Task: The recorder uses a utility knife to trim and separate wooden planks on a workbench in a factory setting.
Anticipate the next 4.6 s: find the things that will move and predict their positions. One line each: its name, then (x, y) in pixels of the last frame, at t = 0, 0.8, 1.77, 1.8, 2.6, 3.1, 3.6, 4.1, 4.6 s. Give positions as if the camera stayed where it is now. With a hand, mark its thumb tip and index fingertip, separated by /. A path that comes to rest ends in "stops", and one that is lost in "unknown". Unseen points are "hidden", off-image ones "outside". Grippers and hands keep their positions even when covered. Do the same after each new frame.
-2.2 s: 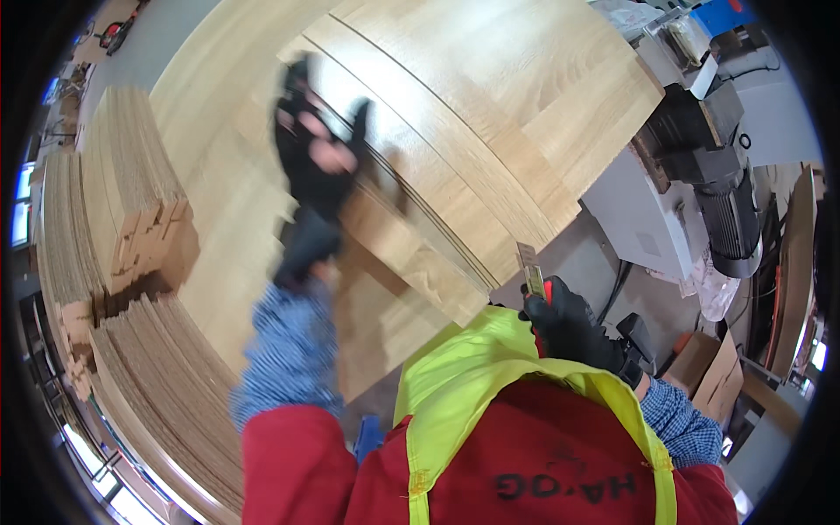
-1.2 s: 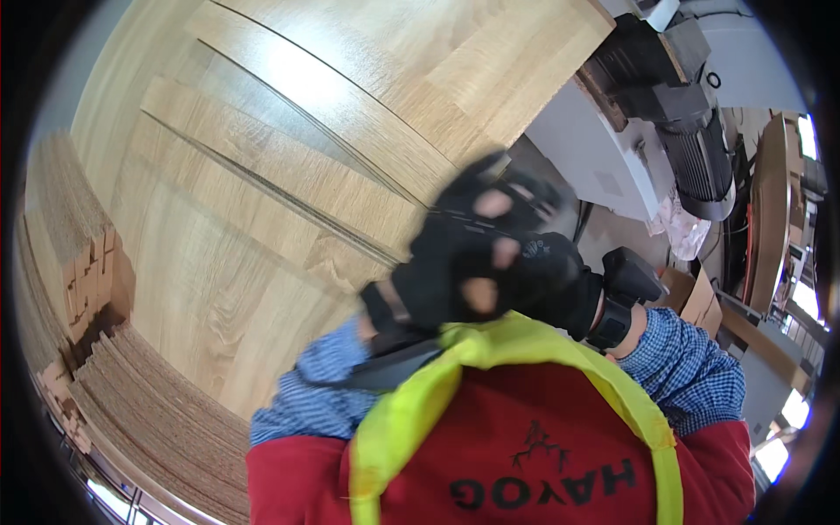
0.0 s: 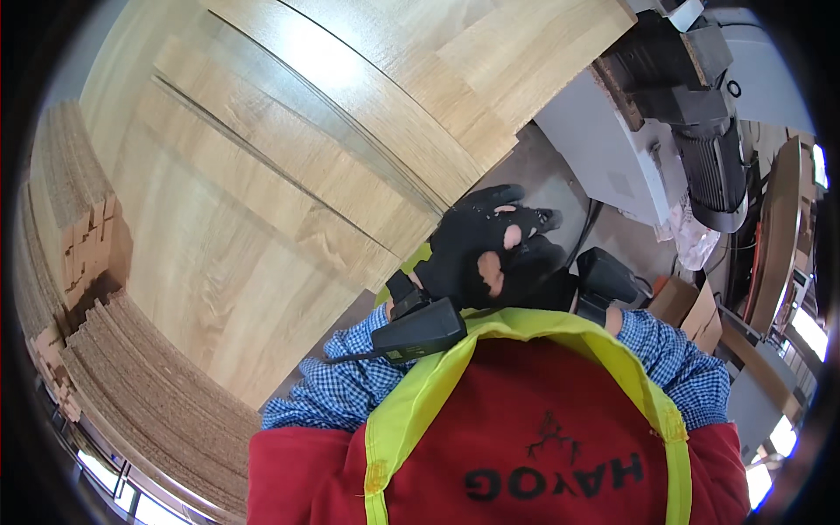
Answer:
red utility knife: hidden (494, 216) hidden hidden hidden hidden hidden (563, 188) (402, 152)
narrow oak plank stack: (256, 194) (256, 194) (256, 194) (256, 194) (256, 194) (256, 194) (256, 194) (256, 194) (229, 212)
narrow oak plank stack: (289, 150) (289, 150) (289, 150) (289, 150) (289, 150) (289, 150) (289, 150) (289, 150) (257, 171)
narrow oak plank stack: (348, 83) (351, 89) (314, 102) (314, 102) (314, 102) (314, 102) (314, 102) (314, 102) (298, 120)
narrow oak plank stack: (390, 50) (390, 50) (390, 50) (390, 50) (390, 50) (390, 50) (390, 50) (390, 50) (324, 86)
left hand: (548, 259)/(554, 220) outside (552, 230)/(568, 202) (560, 232)/(571, 203) (553, 232)/(569, 197) (563, 229)/(569, 193) (550, 224)/(554, 195) (312, 230)/(260, 207) (309, 232)/(293, 231)
right hand: (484, 288)/(484, 279) (479, 240)/(479, 228) (512, 234)/(507, 212) (515, 236)/(507, 215) (508, 226)/(505, 224) (497, 237)/(487, 220) (500, 227)/(499, 218) (548, 185)/(546, 172) (383, 151)/(390, 148)

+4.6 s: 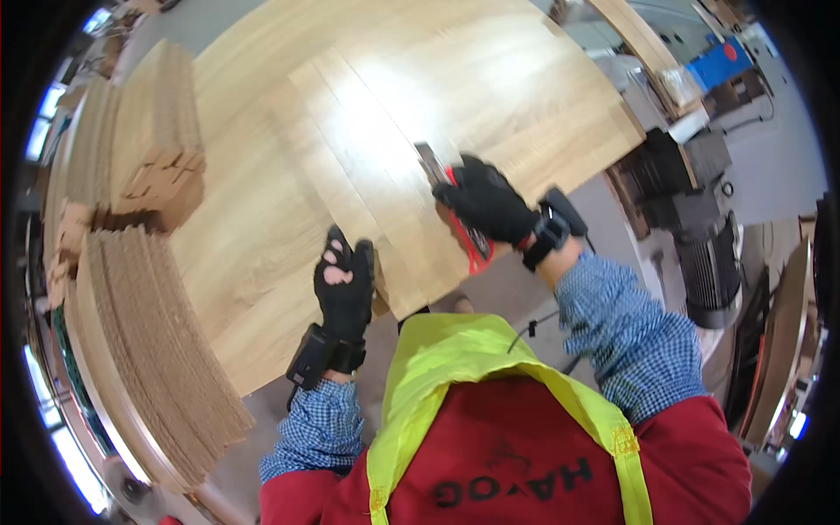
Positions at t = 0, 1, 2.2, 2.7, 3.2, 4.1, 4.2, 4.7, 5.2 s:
red utility knife: (454, 210) (473, 293) (151, 103) (161, 120) (593, 67) (598, 82) (656, 62) (626, 57) (557, 77)
narrow oak plank stack: (322, 203) (298, 248) (116, 134) (127, 118) (127, 118) hidden hidden hidden hidden
narrow oak plank stack: (352, 186) (330, 227) (126, 118) (139, 108) (139, 108) hidden hidden hidden hidden
narrow oak plank stack: (383, 168) (373, 198) (137, 101) (151, 100) (151, 100) hidden hidden hidden hidden
narrow oak plank stack: (413, 148) (405, 174) (141, 82) (163, 88) (163, 88) hidden hidden hidden hidden
set of joined oak planks: (639, 39) (639, 39) (639, 39) (639, 39) (574, 32) (487, 67) stops
set of joined oak planks: hidden (678, 13) (678, 13) (678, 13) (678, 13) (678, 13) (678, 13) (578, 58) (506, 72)
left hand: (367, 250)/(353, 246) (375, 341)/(371, 319) (99, 146)/(88, 147) (132, 165)/(129, 159) (321, 48)/(339, 29) (494, 96)/(454, 62) (520, 59)/(497, 29) (570, 48)/(552, 36) (473, 80)/(456, 69)
right hand: (442, 205)/(446, 206) (457, 289)/(452, 289) (136, 90)/(142, 99) (150, 101)/(155, 114) (582, 49)/(582, 58) (591, 74)/(592, 75) (647, 47)/(648, 47) (624, 43)/(628, 46) (550, 57)/(557, 71)

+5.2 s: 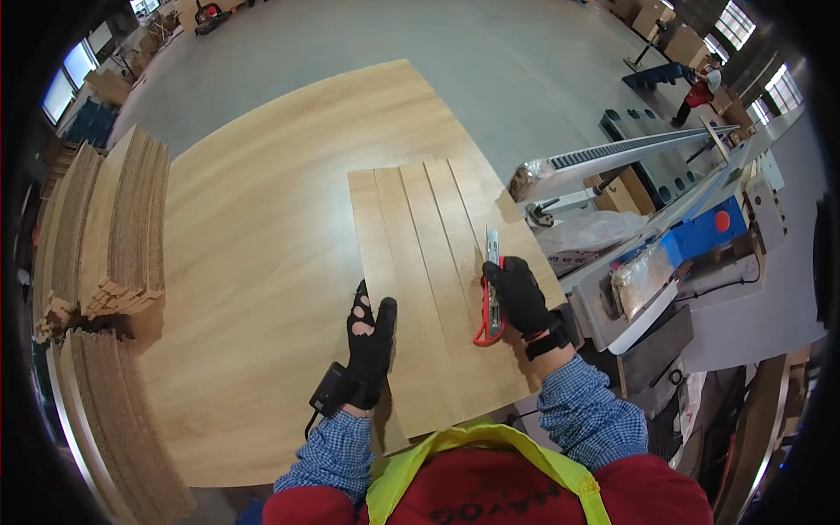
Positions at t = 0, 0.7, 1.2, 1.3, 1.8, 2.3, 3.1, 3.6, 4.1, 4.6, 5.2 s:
red utility knife: (491, 289) (325, 305) (327, 303) (322, 304) (372, 325) (464, 347) (639, 283) (658, 205) (617, 220) (487, 294) (503, 298)
set of joined oak planks: (430, 289) (285, 290) (286, 272) (285, 277) (293, 269) stops
set of joined oak planks: hidden (740, 156) (740, 156) (740, 156) (740, 156) (740, 156) (740, 156) (671, 163) (587, 190) (464, 273) (456, 315)
left hand: (391, 300)/(380, 279) (223, 328)/(216, 315) (233, 317)/(225, 307) (231, 320)/(224, 310) (277, 314)/(251, 282) (432, 319)/(421, 272) (514, 269)/(509, 242) (569, 239)/(570, 235) (539, 249)/(542, 237) (406, 265)/(380, 240) (402, 281)/(380, 254)
right hand: (488, 265)/(495, 278) (312, 293)/(320, 292) (312, 288)/(325, 290) (306, 291)/(320, 293) (358, 313)/(373, 310) (470, 325)/(457, 332) (637, 261)/(631, 271) (656, 185)/(655, 197) (612, 199)/(611, 213) (486, 272)/(494, 279) (496, 277)/(501, 292)

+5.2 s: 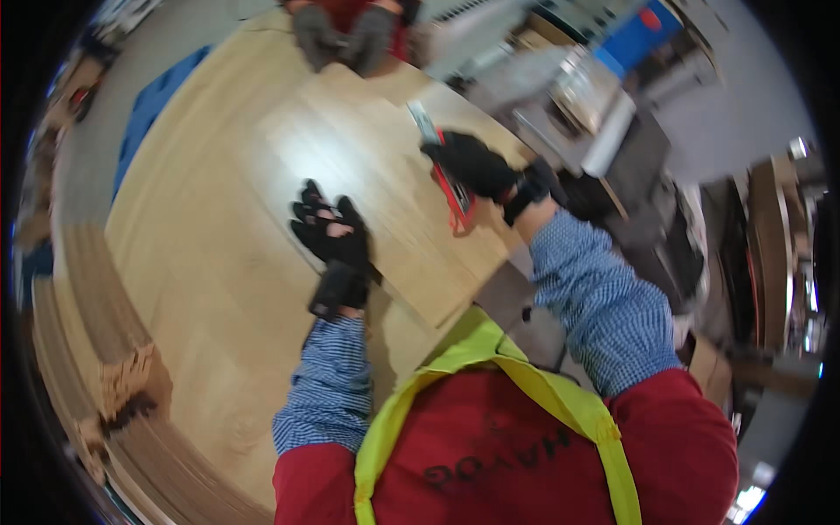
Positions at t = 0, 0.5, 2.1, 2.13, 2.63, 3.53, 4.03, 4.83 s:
red utility knife: (444, 168) (477, 329) (459, 281) (458, 278) (505, 323) (522, 274) (545, 287) (539, 294)
set of joined oak planks: (381, 190) (378, 214) (377, 208) (378, 207) (326, 180) (371, 211) (430, 160) (430, 160)
single long oak plank: hidden hidden hidden hidden hidden (581, 150) (581, 150) (484, 214)
left hand: (341, 203)/(309, 189) (296, 152)/(274, 129) (256, 133)/(235, 118) (258, 132)/(237, 118) (259, 138)/(238, 123) (280, 156)/(241, 129) (425, 214)/(400, 178) (387, 332)/(374, 283)
right hand: (424, 150)/(439, 164) (472, 311)/(475, 319) (455, 292)/(471, 284) (454, 289)/(470, 283) (500, 323)/(499, 325) (523, 288)/(530, 265) (539, 298)/(547, 276) (530, 300)/(531, 290)

